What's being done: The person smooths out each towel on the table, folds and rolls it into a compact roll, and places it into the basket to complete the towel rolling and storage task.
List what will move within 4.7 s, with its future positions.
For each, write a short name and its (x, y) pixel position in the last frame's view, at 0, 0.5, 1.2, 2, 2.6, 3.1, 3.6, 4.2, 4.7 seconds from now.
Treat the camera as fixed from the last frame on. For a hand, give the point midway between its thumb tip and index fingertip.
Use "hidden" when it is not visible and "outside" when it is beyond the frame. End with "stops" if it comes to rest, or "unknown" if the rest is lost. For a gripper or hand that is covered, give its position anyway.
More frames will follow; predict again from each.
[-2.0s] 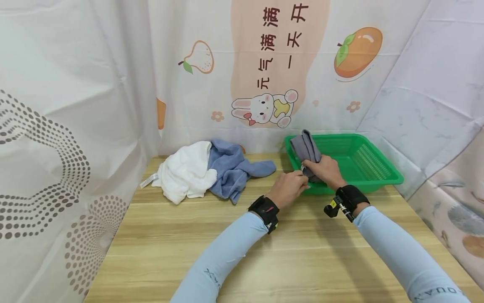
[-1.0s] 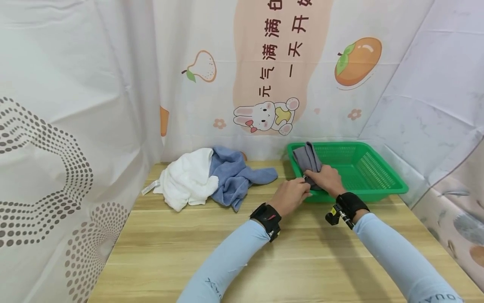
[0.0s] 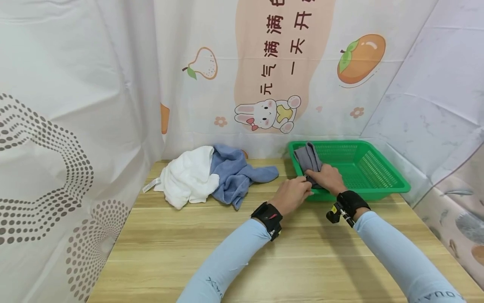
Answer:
left hand: (317, 195) (317, 195) (317, 195) (317, 195) (316, 196) (316, 196) (317, 196) (298, 192) (250, 203)

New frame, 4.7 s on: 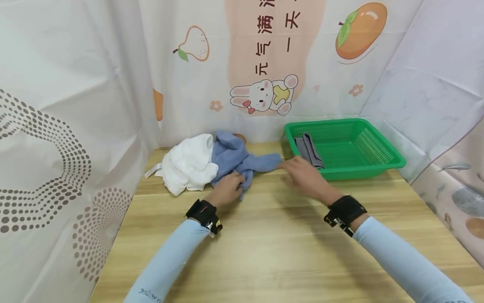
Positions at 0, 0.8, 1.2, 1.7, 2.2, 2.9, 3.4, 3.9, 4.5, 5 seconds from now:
blue towel: (236, 162) (283, 203) (271, 215) (292, 207) (276, 210) (271, 208) (263, 211) (248, 204) (248, 218) (258, 207)
white towel: (188, 164) (189, 164) (198, 160) stops
left hand: (249, 188) (220, 177) (254, 195) (242, 201) (218, 209) (176, 189) (192, 185) (165, 168) (184, 191) (143, 187)
right hand: (285, 173) (297, 179) (270, 213) (308, 185) (304, 206) (322, 168) (279, 236) unknown

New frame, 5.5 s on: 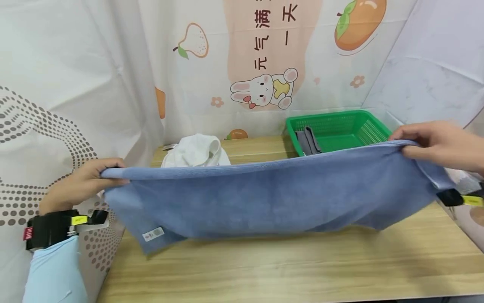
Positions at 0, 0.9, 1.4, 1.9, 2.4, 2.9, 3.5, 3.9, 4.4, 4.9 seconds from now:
blue towel: (268, 199) (263, 218) (266, 221) (270, 208) (264, 210) (264, 212) (266, 214) (268, 213) (300, 212) (282, 215)
left hand: (129, 180) (148, 223) (174, 211) (166, 197) (166, 209) (152, 208) (164, 208) (186, 193) (251, 187) (239, 205)
right hand: (394, 147) (374, 210) (365, 200) unknown

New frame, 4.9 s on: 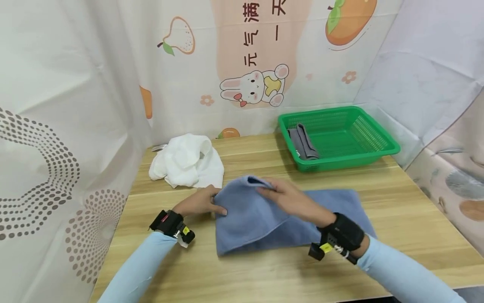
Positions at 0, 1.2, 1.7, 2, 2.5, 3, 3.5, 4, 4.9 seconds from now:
blue towel: (276, 219) (262, 218) (270, 203) (269, 198) (268, 198) (263, 198) (266, 198) (265, 198) (265, 194)
left hand: (231, 209) (227, 215) (276, 236) (290, 233) (289, 238) (256, 247) (260, 244) (257, 242) (251, 228)

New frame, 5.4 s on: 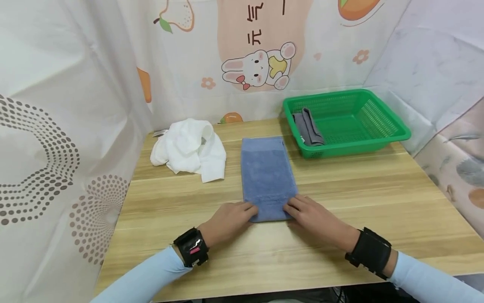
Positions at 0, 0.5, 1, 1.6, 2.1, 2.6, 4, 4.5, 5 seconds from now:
left hand: (258, 220) (254, 210) (250, 203) (251, 209) (251, 201) (252, 204) (250, 196) (248, 199) (248, 195)
right hand: (291, 216) (290, 209) (289, 204) (292, 203) (290, 199) (290, 202) (295, 201) (285, 199) (280, 190)

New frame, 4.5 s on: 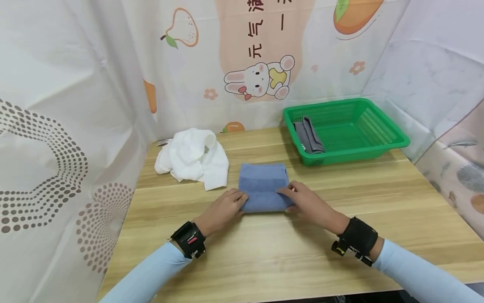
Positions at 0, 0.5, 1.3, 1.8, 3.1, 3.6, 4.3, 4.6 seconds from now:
blue towel: (265, 189) (264, 188) (260, 194) (262, 191) (261, 194) (258, 199) stops
left hand: (250, 206) (250, 201) (250, 199) (253, 200) (253, 196) (250, 190) (258, 204) (258, 201)
right hand: (287, 205) (282, 196) (283, 202) (284, 198) (278, 195) (274, 194) (269, 197) (263, 201)

